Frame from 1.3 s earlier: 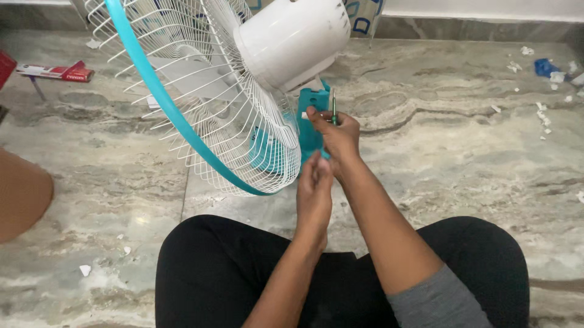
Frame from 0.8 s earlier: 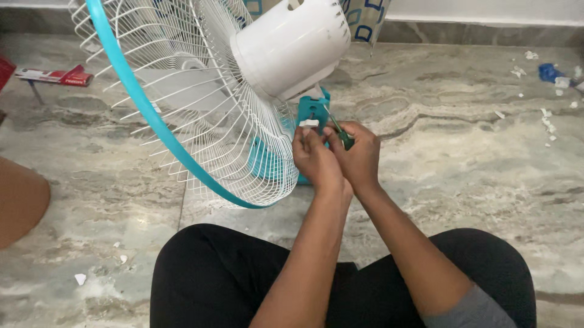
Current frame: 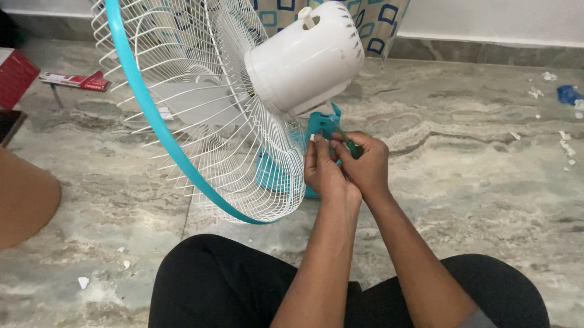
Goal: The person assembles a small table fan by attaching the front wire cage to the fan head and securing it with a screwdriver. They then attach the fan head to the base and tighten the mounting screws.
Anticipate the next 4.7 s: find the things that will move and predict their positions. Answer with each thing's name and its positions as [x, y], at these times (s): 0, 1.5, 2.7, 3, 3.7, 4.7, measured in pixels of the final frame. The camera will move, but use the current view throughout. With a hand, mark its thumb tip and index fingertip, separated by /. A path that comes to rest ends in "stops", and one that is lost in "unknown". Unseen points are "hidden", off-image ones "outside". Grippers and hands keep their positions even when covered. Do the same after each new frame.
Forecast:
green screwdriver: [347, 141] [354, 132] [353, 129] [354, 131] [353, 131] [339, 136]
left hand: [319, 137]/[321, 134] [327, 137]/[315, 144] [326, 138]/[318, 140] [325, 142]/[315, 136] [323, 136]/[319, 143] [322, 146]/[307, 135]
right hand: [335, 143]/[337, 135] [341, 130]/[340, 119] [342, 129]/[338, 121] [342, 129]/[338, 121] [341, 129]/[339, 121] [328, 142]/[333, 137]

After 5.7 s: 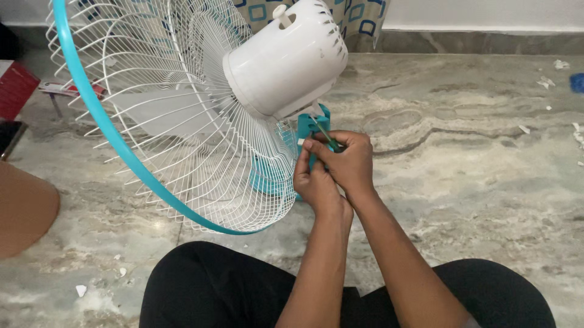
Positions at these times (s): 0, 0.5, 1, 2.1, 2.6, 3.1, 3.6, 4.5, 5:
green screwdriver: [327, 136] [324, 140] [321, 144] [326, 146] [317, 151] [316, 145] [334, 141] [333, 144] [335, 138]
bolt with white wing knob: [303, 142] [307, 145] [307, 145] [322, 139] [318, 140] [321, 135] [315, 141] [321, 139] [314, 140]
left hand: [317, 150]/[316, 138] [314, 151]/[318, 143] [316, 141]/[294, 127] [328, 142]/[298, 125] [328, 142]/[313, 127] [327, 147]/[315, 133] [328, 148]/[317, 134] [327, 144]/[325, 136] [303, 140]/[315, 143]
right hand: [307, 144]/[316, 139] [310, 147]/[320, 142] [311, 146]/[318, 142] [321, 149]/[329, 146] [316, 152]/[325, 148] [314, 143]/[322, 144] [320, 141]/[312, 146] [311, 136]/[311, 145] [322, 136]/[314, 148]

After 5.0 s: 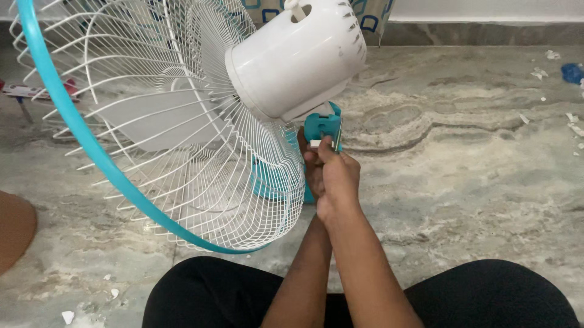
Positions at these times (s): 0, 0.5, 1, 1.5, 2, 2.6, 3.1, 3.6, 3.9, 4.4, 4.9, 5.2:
green screwdriver: [339, 140] [352, 132] [352, 137] [344, 142] [338, 148] [339, 147] [342, 145] [338, 146] [338, 146] [337, 147] [391, 111] [395, 123]
bolt with white wing knob: [316, 143] [318, 144] [319, 140] [324, 139] [326, 143] [320, 146] [322, 143] [323, 143] [319, 142] [325, 146] [382, 133] [383, 137]
left hand: [303, 143]/[317, 146] [344, 180]/[305, 145] [340, 168]/[314, 138] [337, 179]/[308, 138] [337, 183]/[305, 138] [342, 181]/[308, 148] [340, 181]/[307, 143] [339, 183]/[308, 145] [341, 182]/[312, 141] [339, 177]/[314, 139] [359, 150]/[299, 126] [347, 125]/[288, 118]
right hand: [325, 139]/[316, 152] [322, 140]/[330, 146] [328, 147]/[336, 140] [322, 144]/[331, 138] [327, 151]/[328, 148] [332, 149]/[333, 133] [340, 149]/[335, 138] [329, 146]/[333, 137] [333, 149]/[332, 143] [326, 152]/[329, 140] [385, 128]/[375, 126] [388, 139]/[381, 135]

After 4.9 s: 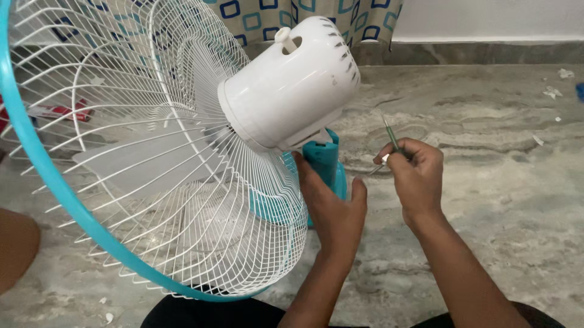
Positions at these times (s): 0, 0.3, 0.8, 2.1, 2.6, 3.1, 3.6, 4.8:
white and teal table fan: [212, 142] [205, 140] [226, 130] [255, 156] [284, 168] [275, 166] [269, 169] [269, 172]
green screwdriver: [392, 138] [398, 151] [399, 192] [399, 218] [441, 218] [400, 215] stops
bolt with white wing knob: [383, 161] [385, 166] [374, 196] [384, 215] [400, 212] [377, 216] [370, 208] [372, 204]
left hand: [358, 179]/[294, 154] [346, 151]/[283, 145] [334, 210]/[305, 174] [357, 258]/[316, 202] [387, 210]/[354, 172] [361, 211]/[352, 175] [365, 210]/[357, 196] [360, 207]/[359, 200]
right hand: [387, 156]/[376, 154] [390, 168]/[382, 163] [379, 200]/[377, 196] [379, 214]/[376, 216] [412, 220]/[410, 215] [377, 221]/[376, 214] [375, 211]/[379, 204] [368, 206]/[383, 201]

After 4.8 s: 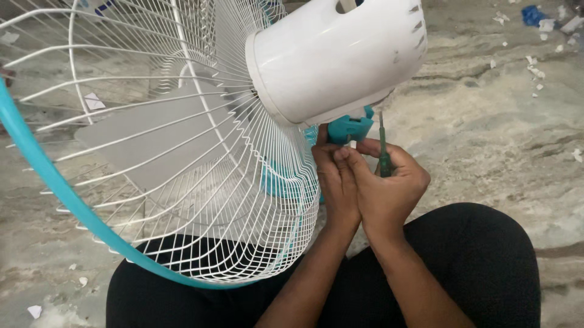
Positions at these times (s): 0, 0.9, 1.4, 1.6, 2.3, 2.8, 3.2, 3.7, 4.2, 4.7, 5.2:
white and teal table fan: [235, 118] [234, 117] [235, 118] [235, 117] [237, 118] [239, 116] [237, 117] [242, 114] [256, 114] [255, 111] [229, 109]
green screwdriver: [383, 149] [385, 147] [387, 145] [395, 147] [377, 146] [379, 143] [388, 146] [381, 152] [389, 148] [384, 140] [370, 124]
left hand: [340, 149]/[336, 143] [341, 146]/[335, 143] [345, 144]/[338, 144] [341, 142]/[325, 126] [340, 155]/[328, 121] [346, 149]/[330, 127] [342, 149]/[330, 126] [335, 159]/[332, 122] [359, 123]/[358, 118] [373, 118]/[333, 104] [352, 100]/[329, 97]
right hand: [349, 147]/[363, 139] [359, 147]/[359, 148] [359, 143]/[362, 144] [366, 142]/[368, 145] [356, 142]/[364, 141] [353, 145]/[360, 148] [350, 152]/[356, 148] [352, 148]/[366, 143] [371, 153]/[381, 144] [369, 150]/[372, 141] [364, 122]/[369, 111]

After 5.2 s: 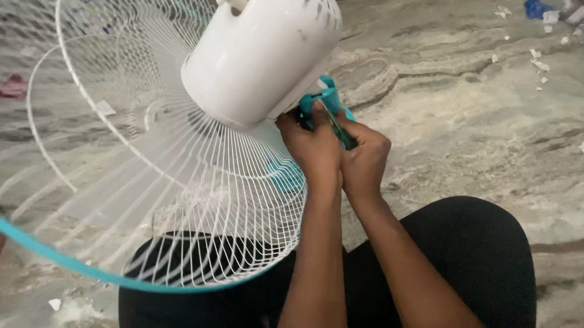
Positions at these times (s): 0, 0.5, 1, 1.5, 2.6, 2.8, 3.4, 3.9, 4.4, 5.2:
green screwdriver: [338, 128] [347, 123] [346, 116] [370, 114] hidden hidden hidden hidden hidden hidden
bolt with white wing knob: hidden hidden [314, 133] [322, 129] [327, 124] [322, 128] [320, 130] [325, 126] [322, 128] [319, 133]
left hand: [320, 105]/[299, 103] [325, 112]/[300, 104] [314, 143]/[329, 130] [318, 135]/[319, 121] [315, 140]/[307, 118] [305, 134]/[299, 108] [289, 147]/[300, 110] [289, 139]/[301, 109] [292, 142]/[296, 110] [310, 183]/[301, 183]
right hand: [331, 126]/[336, 115] [327, 132]/[329, 132] [321, 130]/[336, 129] [358, 123]/[359, 132] [324, 131]/[329, 121] [324, 130]/[332, 120] [321, 134]/[329, 124] [334, 117]/[325, 143] [325, 125]/[331, 124] [315, 134]/[323, 130]

